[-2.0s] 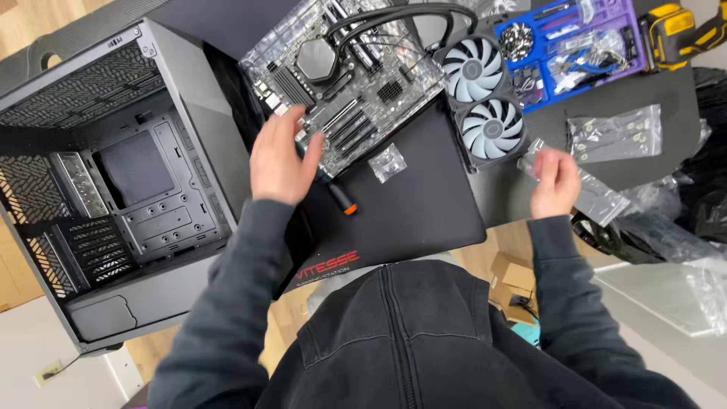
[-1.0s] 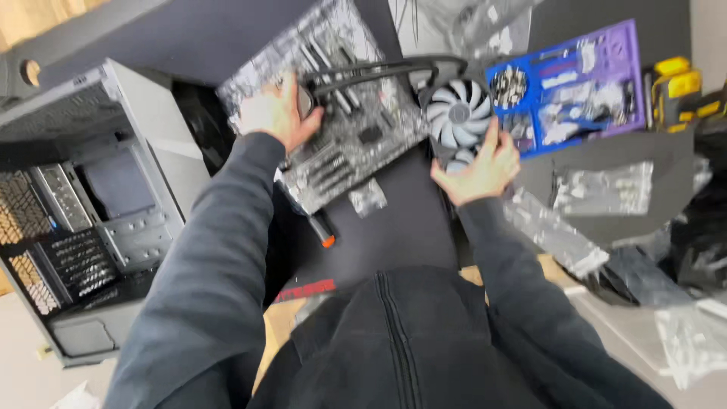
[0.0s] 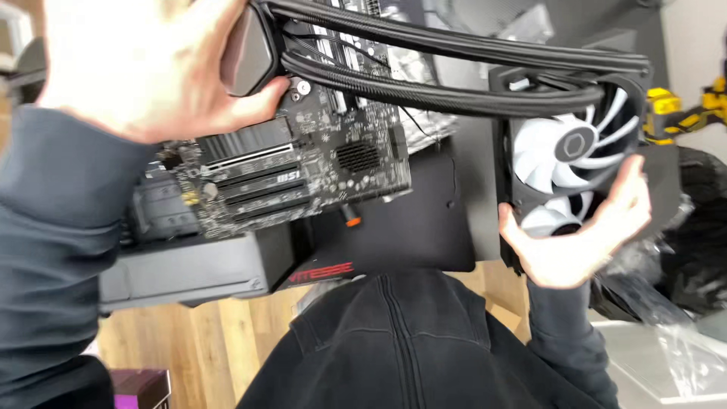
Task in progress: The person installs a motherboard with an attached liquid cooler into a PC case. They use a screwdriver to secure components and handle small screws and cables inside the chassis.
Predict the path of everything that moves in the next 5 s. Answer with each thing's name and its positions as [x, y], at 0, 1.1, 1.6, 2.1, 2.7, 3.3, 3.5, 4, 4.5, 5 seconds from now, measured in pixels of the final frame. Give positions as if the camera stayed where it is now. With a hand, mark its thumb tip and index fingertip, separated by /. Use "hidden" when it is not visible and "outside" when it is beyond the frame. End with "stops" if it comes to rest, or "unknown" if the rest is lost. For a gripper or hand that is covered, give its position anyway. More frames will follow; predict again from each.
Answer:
motherboard with cooler pump: [267, 108] [136, 195] [203, 105] [249, 32] [279, 118] [293, 125] [293, 128] [292, 128] [286, 130] [285, 131]
black radiator with two white fans: [570, 170] [516, 243] [506, 152] [478, 27] [471, 88] [457, 106] [454, 108] [440, 119] [431, 128] [429, 129]
left hand: [279, 87]/[228, 24] [140, 146]/[106, 89] [187, 48]/[125, 15] outside [295, 106]/[266, 77] [310, 118]/[293, 86] [310, 120]/[293, 90] [308, 125]/[292, 95] [300, 127]/[286, 98] [300, 129]/[285, 101]
right hand: [503, 208]/[634, 168] [457, 268]/[582, 240] [451, 184]/[563, 126] [433, 70]/[517, 3] [433, 125]/[495, 68] [420, 143]/[477, 91] [418, 144]/[472, 96] [409, 154]/[454, 104] [405, 163]/[443, 114] [401, 161]/[439, 117]

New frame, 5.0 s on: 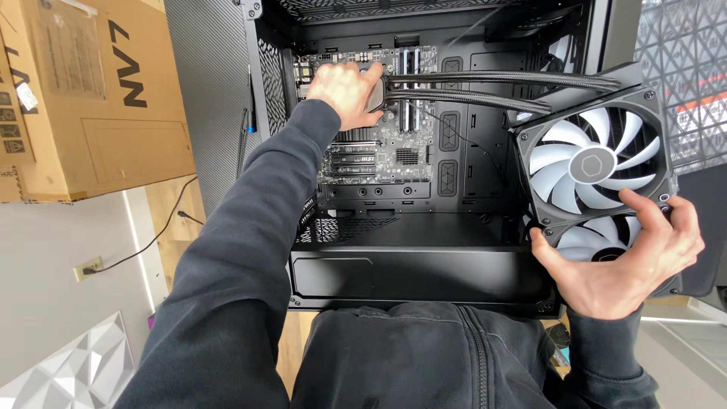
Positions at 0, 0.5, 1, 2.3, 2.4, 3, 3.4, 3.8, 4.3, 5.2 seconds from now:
black radiator with two white fans: [595, 202] [596, 200] [599, 198] [594, 198] [595, 199] [593, 198] [588, 198] [588, 198] [594, 158] [558, 110]
left hand: [380, 113]/[368, 72] [380, 115]/[370, 69] [382, 111]/[370, 66] [379, 117]/[371, 70] [378, 118]/[371, 70] [378, 119]/[369, 68] [379, 118]/[373, 65] [379, 119]/[371, 67] [284, 197]/[292, 192] [237, 325]/[246, 320]
right hand: [536, 227]/[622, 197] [537, 227]/[621, 198] [540, 227]/[621, 200] [534, 231]/[611, 205] [533, 230]/[610, 205] [532, 232]/[606, 203] [531, 232]/[604, 202] [536, 231]/[605, 198] [555, 218]/[551, 108] [548, 157]/[519, 97]

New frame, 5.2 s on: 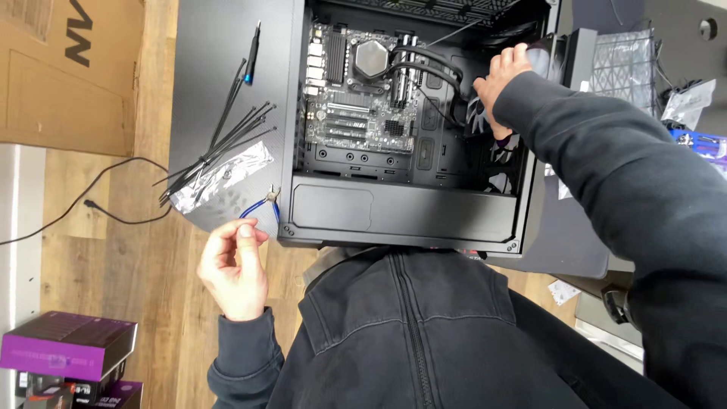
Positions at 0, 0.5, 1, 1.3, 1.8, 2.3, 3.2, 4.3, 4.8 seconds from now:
motherboard with cooler pump: [363, 89] [363, 89] [361, 94] [362, 92] [361, 90] [362, 90] [371, 74] [364, 80] [372, 87]
left hand: [243, 226]/[252, 224] [255, 225]/[263, 223] [311, 109]/[282, 88] [300, 96]/[283, 90] [294, 100]/[282, 88] [298, 99]/[282, 83] [380, 77]/[384, 39] [379, 81]/[380, 39] [384, 76]/[388, 35]
right hand: [512, 132]/[491, 88] [429, 152]/[427, 134] [404, 130]/[413, 112] [406, 124]/[417, 111] [405, 127]/[415, 109] [410, 116]/[419, 101] [420, 93]/[426, 69] [452, 155]/[451, 136] [561, 291]/[551, 278]

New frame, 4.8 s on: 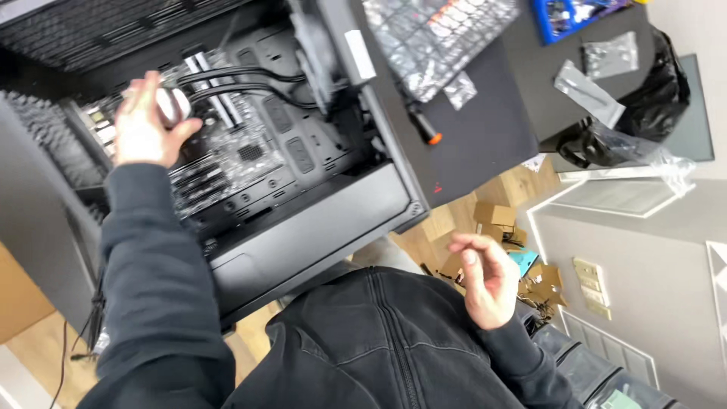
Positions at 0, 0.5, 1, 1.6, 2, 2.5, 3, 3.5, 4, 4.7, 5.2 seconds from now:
small clear screw bag: [459, 90] [465, 83] [505, 108] [607, 105] [635, 100] [631, 152] [644, 163] [616, 158] [640, 166] [615, 149] [594, 138]
left hand: [197, 122]/[164, 82] [409, 244]/[423, 254] [549, 139]/[526, 132] [602, 119]/[594, 116] [595, 118]/[578, 91] [621, 142]/[616, 152] [630, 165]/[607, 165] [607, 145]/[586, 153] [641, 155]/[609, 166] [612, 132]/[590, 145] [587, 131]/[567, 143]
right hand: [467, 248]/[456, 237] [464, 106]/[478, 90] [508, 117]/[508, 95] [645, 96]/[642, 95] [656, 93]/[650, 97] [635, 120]/[625, 141] [644, 136]/[645, 166] [619, 120]/[614, 149] [613, 131]/[615, 158] [615, 120]/[604, 139] [583, 115]/[582, 135]

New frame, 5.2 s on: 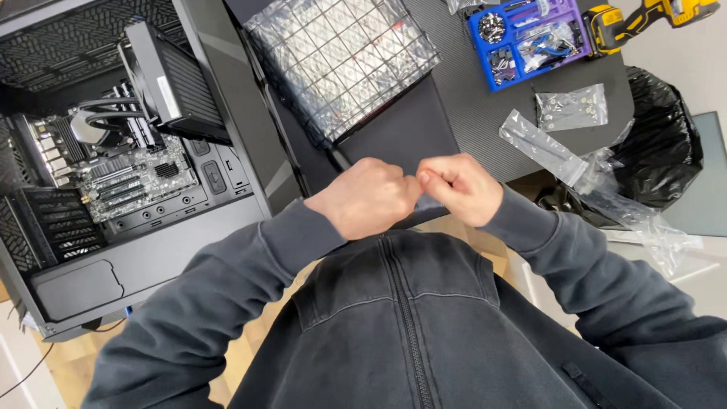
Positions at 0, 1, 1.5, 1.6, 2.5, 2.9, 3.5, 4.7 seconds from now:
small clear screw bag: [425, 201] [410, 180] [420, 164] [417, 161] [397, 157] [393, 167] [375, 158] [408, 177]
torn strip of clear plastic: hidden hidden hidden hidden [425, 183] [412, 190] [448, 146] [455, 188]
left hand: [413, 193]/[393, 203] [406, 159]/[399, 168] [417, 149]/[408, 151] [414, 141]/[406, 135] [384, 151]/[386, 157] [379, 172]/[387, 177] [361, 153]/[367, 162] [400, 175]/[401, 180]
right hand: [421, 176]/[425, 195] [420, 149]/[415, 161] [420, 132]/[423, 153] [418, 120]/[422, 139] [435, 170]/[432, 179] [422, 177]/[420, 189] [465, 144]/[454, 152] [464, 173]/[458, 177]

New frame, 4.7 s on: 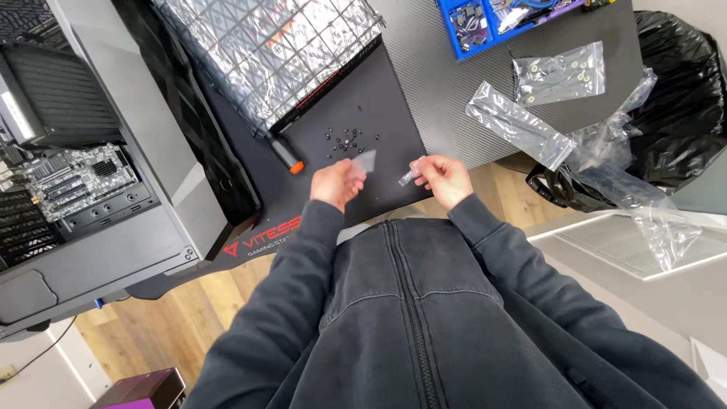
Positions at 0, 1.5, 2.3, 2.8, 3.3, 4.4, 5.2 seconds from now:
black and orange screwdriver: [285, 153] [275, 148] [218, 285] outside outside outside outside
single small black screw: hidden hidden hidden [87, 272] [47, 292] [16, 309] [21, 296]
left hand: [353, 161]/[358, 166] [290, 151]/[274, 162] [243, 315]/[222, 291] [35, 378]/[13, 353] outside outside outside
right hand: [418, 161]/[412, 165] [364, 159]/[360, 149] [240, 217]/[241, 227] [77, 265]/[79, 271] [39, 287]/[43, 290] [7, 304]/[12, 303] [10, 289]/[16, 287]

